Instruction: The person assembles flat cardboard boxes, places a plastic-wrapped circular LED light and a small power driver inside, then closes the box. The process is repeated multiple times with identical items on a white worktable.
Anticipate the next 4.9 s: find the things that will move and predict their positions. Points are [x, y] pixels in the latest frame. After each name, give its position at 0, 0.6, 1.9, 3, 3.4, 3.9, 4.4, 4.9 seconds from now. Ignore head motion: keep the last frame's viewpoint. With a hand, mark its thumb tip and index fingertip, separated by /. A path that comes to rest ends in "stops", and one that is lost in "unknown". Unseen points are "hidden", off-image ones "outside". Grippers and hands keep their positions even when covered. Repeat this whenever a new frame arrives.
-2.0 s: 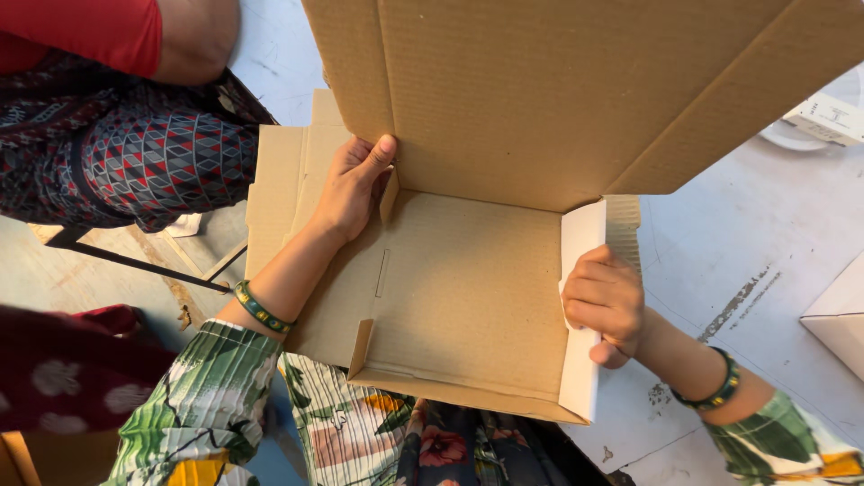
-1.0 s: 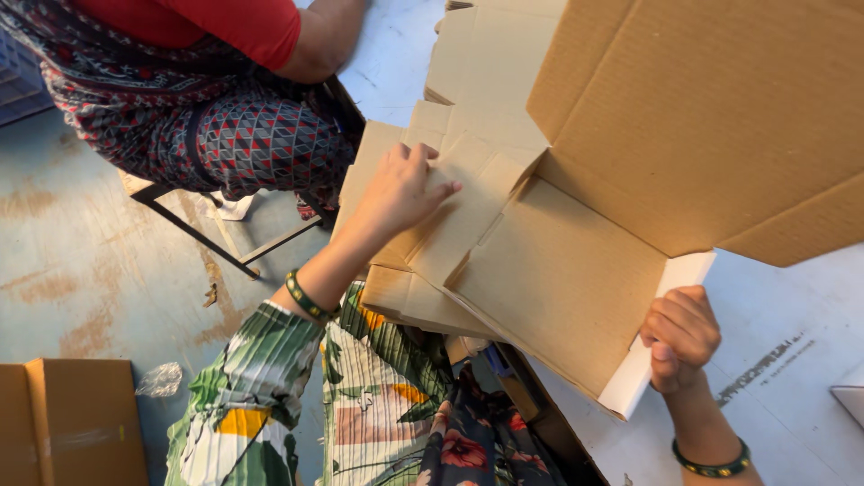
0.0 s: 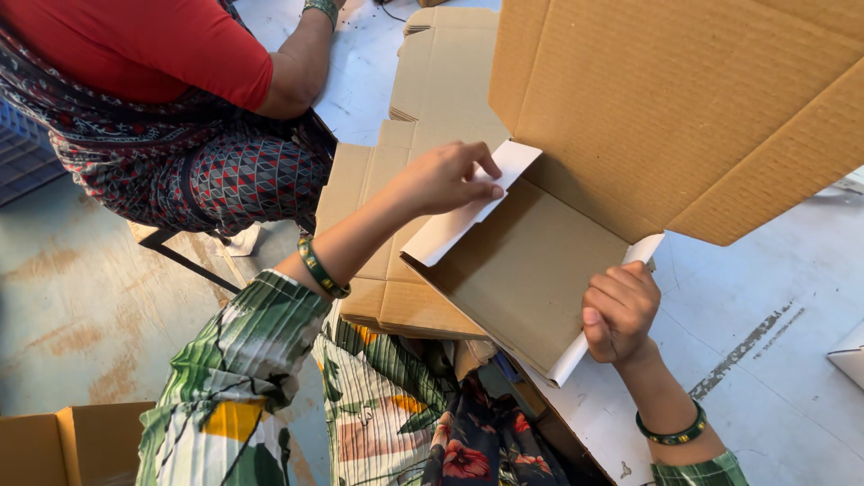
white and brown cardboard box: [547, 243] [548, 246] [505, 242] [507, 237] [511, 239] [504, 217] [527, 207] [519, 217]
plastic-wrapped round LED light with driver: [811, 149] [811, 149] [811, 149] [771, 180] [755, 239] outside [517, 263] [491, 276]
left hand: [502, 203]/[485, 171] [475, 192]/[478, 169] [439, 196]/[440, 175] [441, 197]/[445, 177] [448, 191]/[452, 167] [445, 173]/[443, 152] [444, 159]/[442, 134] [443, 162]/[452, 142]
right hand: [583, 307]/[595, 313] [585, 309]/[598, 316] [739, 188]/[728, 206] [730, 211]/[746, 197] outside/[843, 241] outside [572, 200]/[565, 218] [564, 198]/[565, 187]

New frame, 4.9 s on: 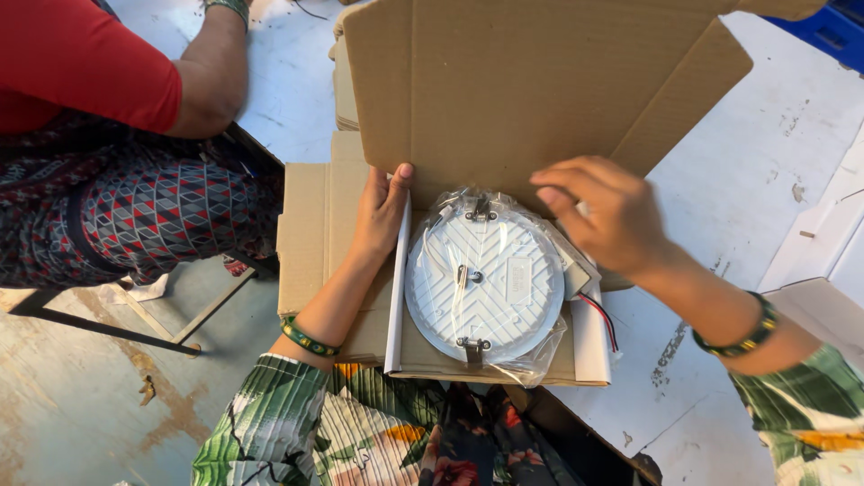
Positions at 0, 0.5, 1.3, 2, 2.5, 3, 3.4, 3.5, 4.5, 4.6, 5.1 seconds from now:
white and brown cardboard box: [499, 216] [494, 222] [494, 222] [494, 231] [494, 229] [493, 229] [496, 217] [504, 222] [491, 257] [492, 257] [494, 264]
left hand: [405, 168]/[407, 146] [403, 163]/[406, 141] [402, 165]/[408, 144] [399, 166]/[406, 146] [401, 165]/[403, 142] [317, 113]/[306, 58] [431, 79]/[417, 54] [446, 115]/[410, 64] [451, 297]/[452, 262] [435, 319]/[424, 282] [412, 381]/[397, 338]
right hand: [545, 194]/[543, 182] [567, 279]/[568, 241] [541, 281]/[547, 250] [605, 346]/[588, 341] [539, 347]/[545, 331] [726, 130]/[734, 80] [655, 58]/[664, 34] [683, 96]/[663, 58] [562, 326]/[554, 264] [581, 329]/[592, 262] [623, 347]/[609, 311]

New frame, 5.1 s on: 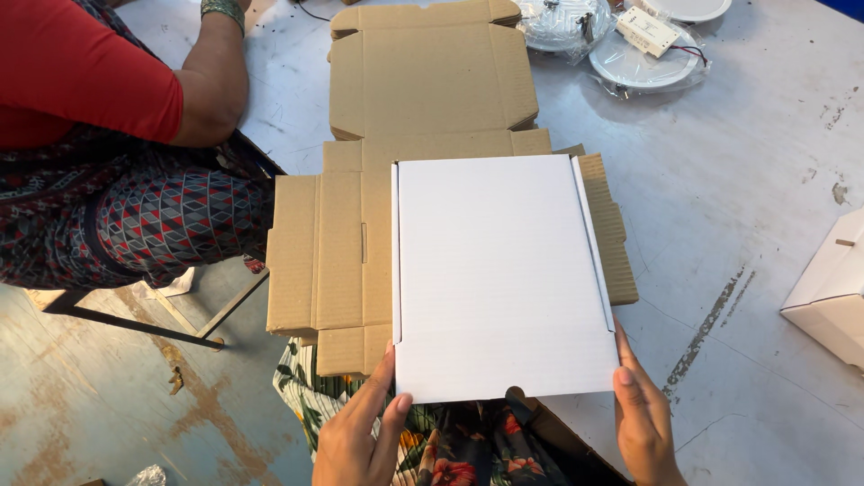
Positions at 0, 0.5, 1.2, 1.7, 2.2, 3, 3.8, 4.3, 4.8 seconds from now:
white and brown cardboard box: [497, 270] [509, 252] [492, 267] [492, 267] [490, 258] [504, 153] [522, 113] [508, 153] [542, 274]
left hand: [403, 394]/[390, 348] [415, 374]/[394, 350] [409, 384]/[386, 347] [419, 395]/[398, 292] [420, 378]/[414, 302] [456, 153]/[437, 59] [481, 139]/[453, 109] [469, 190]/[445, 170] [366, 315]/[344, 295]
right hand: [627, 366]/[615, 324] [616, 349]/[611, 310] [606, 371]/[614, 317] [593, 383]/[576, 305] [577, 370]/[575, 310] [602, 112]/[621, 53] [606, 134]/[621, 97] [543, 190]/[601, 143] [554, 281]/[545, 235]

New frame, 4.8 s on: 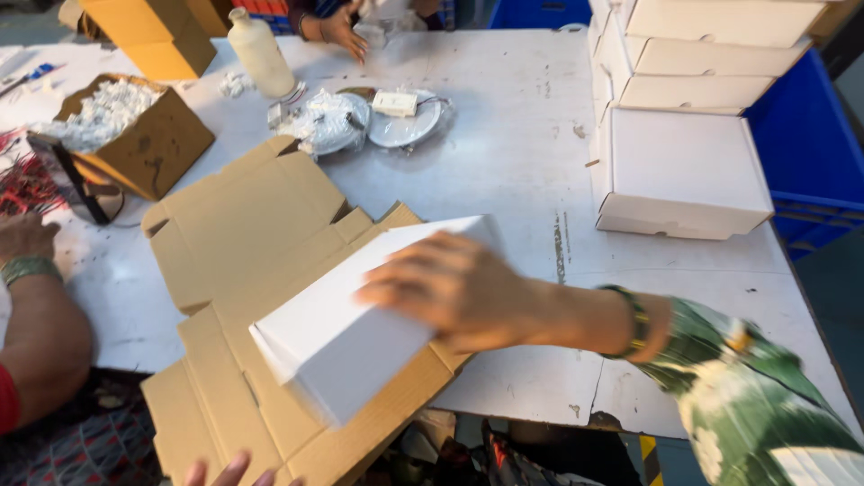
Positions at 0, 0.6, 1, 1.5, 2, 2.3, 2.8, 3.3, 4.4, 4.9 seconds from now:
white and brown cardboard box: [371, 317] [693, 144] [629, 167] hidden hidden hidden hidden hidden hidden hidden
brown cardboard box blank with white outside: [277, 290] [277, 290] [277, 290] [244, 326] [173, 390] [220, 365] [232, 340] [253, 330] [339, 299] [346, 292]
left hand: [298, 446]/[264, 443] [308, 442]/[289, 435] [268, 478]/[250, 471] outside outside [371, 474]/[336, 470] [410, 474]/[387, 447] [358, 402]/[340, 390] [200, 266]/[212, 284] [285, 271]/[265, 259]
right hand: [412, 311]/[363, 286] [651, 227]/[693, 172] [533, 310]/[535, 276] [501, 360]/[494, 322] [516, 345]/[515, 307] [513, 342]/[519, 324] [475, 386]/[469, 377] [451, 341]/[429, 321] [400, 208]/[395, 183] [372, 195]/[374, 201]

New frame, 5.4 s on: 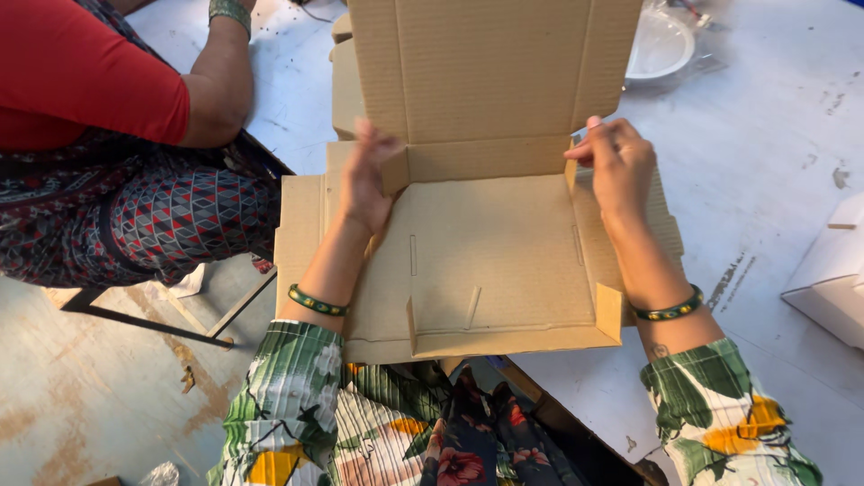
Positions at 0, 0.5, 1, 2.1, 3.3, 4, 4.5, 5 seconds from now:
brown cardboard box blank with white outside: [493, 209] [493, 224] [474, 236] [469, 241] [461, 242] [461, 246] [459, 237] [470, 240]
left hand: [377, 128]/[386, 122] [399, 142]/[412, 121] [365, 171]/[370, 153] [369, 176]/[376, 165] [376, 178]/[376, 171] stops
right hand: [594, 120]/[584, 144] [616, 402]/[648, 323] [595, 354]/[625, 217] [602, 357]/[679, 218] [561, 380]/[539, 297] [600, 403]/[569, 316] [576, 372]/[567, 292] [589, 319]/[581, 281]

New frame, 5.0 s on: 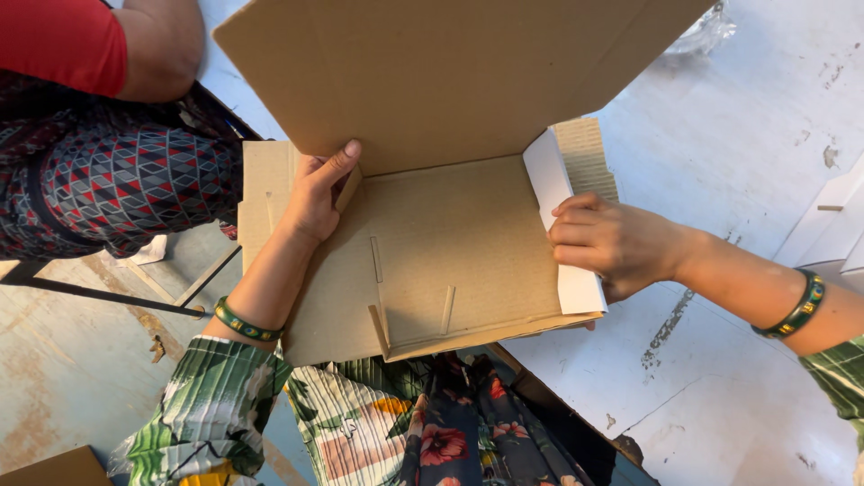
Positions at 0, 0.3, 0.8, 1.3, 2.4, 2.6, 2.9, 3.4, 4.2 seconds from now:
brown cardboard box blank with white outside: [456, 216] [458, 218] [463, 221] [464, 224] [511, 213] [513, 225] [516, 214] [508, 218] [512, 225]
small thin cardboard strip: [447, 309] [447, 309] [447, 309] [447, 309] [447, 309] [476, 335] hidden hidden hidden
left hand: [351, 146]/[356, 135] [357, 147]/[360, 125] [366, 146]/[368, 121] [371, 141]/[377, 133] [416, 124]/[428, 102] [418, 136]/[428, 112] [391, 121]/[414, 100] [317, 238]/[298, 222] [352, 257]/[333, 232]
right hand: [577, 300]/[572, 263] [573, 312]/[578, 279] [585, 261]/[580, 258] [590, 353]/[575, 301] [472, 311]/[450, 271] [510, 344]/[508, 320] [471, 293]/[458, 246] [403, 314]/[385, 186] [429, 303]/[409, 174]

